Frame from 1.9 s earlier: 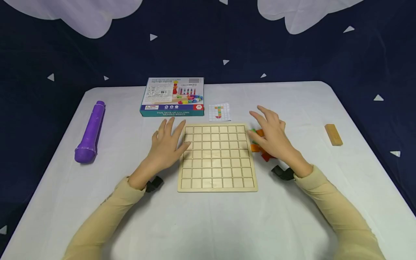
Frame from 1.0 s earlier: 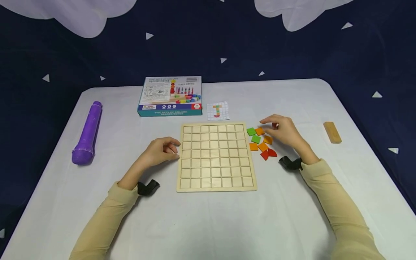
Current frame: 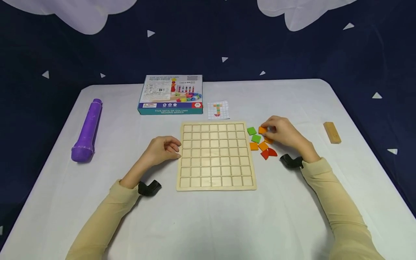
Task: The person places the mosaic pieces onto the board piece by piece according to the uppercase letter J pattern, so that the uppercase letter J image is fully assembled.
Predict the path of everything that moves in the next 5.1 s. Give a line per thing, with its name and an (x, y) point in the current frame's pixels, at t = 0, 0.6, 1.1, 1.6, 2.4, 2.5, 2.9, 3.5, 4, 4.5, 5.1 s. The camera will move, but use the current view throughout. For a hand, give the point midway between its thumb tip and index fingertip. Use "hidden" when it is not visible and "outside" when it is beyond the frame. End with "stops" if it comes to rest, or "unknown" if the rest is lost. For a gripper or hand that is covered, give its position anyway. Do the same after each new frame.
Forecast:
orange square tile: (262, 131) (248, 127) (228, 128) (213, 133) (205, 135) stops
right hand: (263, 131) (248, 128) (229, 129) (212, 134) (205, 135) (204, 135) (205, 134) (223, 128) (242, 125) (252, 126) (253, 130)

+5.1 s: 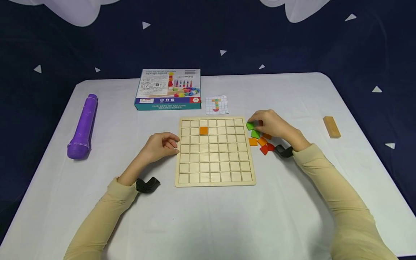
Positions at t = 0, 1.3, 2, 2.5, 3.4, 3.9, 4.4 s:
green square tile: (250, 126) (228, 124) (217, 130) (214, 130) stops
right hand: (252, 125) (230, 125) (218, 131) (215, 131) (227, 126) (247, 125) (265, 125)

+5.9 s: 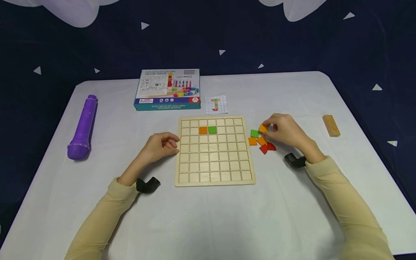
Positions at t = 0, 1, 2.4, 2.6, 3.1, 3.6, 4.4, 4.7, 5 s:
orange square tile: (263, 129) (230, 127) (220, 130) stops
right hand: (264, 130) (231, 128) (221, 129) (224, 128) (238, 127) (249, 133) (252, 142) stops

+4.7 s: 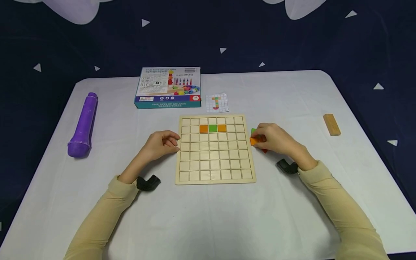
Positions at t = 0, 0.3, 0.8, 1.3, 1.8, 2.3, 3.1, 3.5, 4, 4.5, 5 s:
orange square tile: (254, 142) (254, 142) (249, 138) (234, 135) (221, 135) (215, 136) stops
right hand: (254, 143) (255, 143) (248, 139) (233, 136) (221, 136) (215, 138) (214, 136) (232, 128) (249, 128) (258, 129) (258, 132)

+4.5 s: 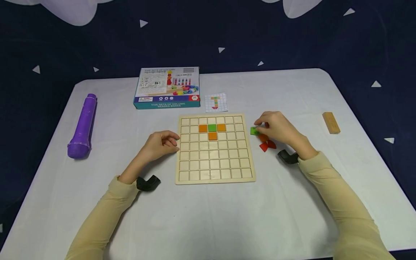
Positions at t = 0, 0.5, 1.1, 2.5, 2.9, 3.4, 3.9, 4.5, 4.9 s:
green square tile: (254, 131) (254, 131) (252, 132) (225, 139) (219, 144) (214, 145) stops
right hand: (257, 128) (257, 131) (254, 133) (226, 141) (220, 146) (216, 147) (215, 146) (231, 139) (248, 133)

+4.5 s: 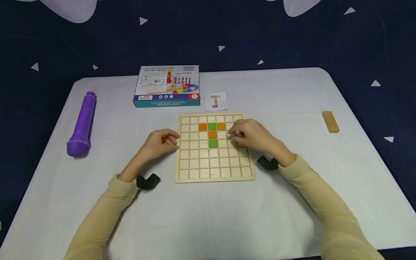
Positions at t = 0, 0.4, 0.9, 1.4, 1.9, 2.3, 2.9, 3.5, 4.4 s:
orange square tile: (263, 136) (263, 136) (263, 136) (263, 136) (261, 136) (260, 134) (243, 140) (222, 150) (213, 153)
right hand: (231, 138) (248, 132) (264, 132) (267, 134) (264, 136) (263, 135) (245, 140) (224, 151) (214, 155)

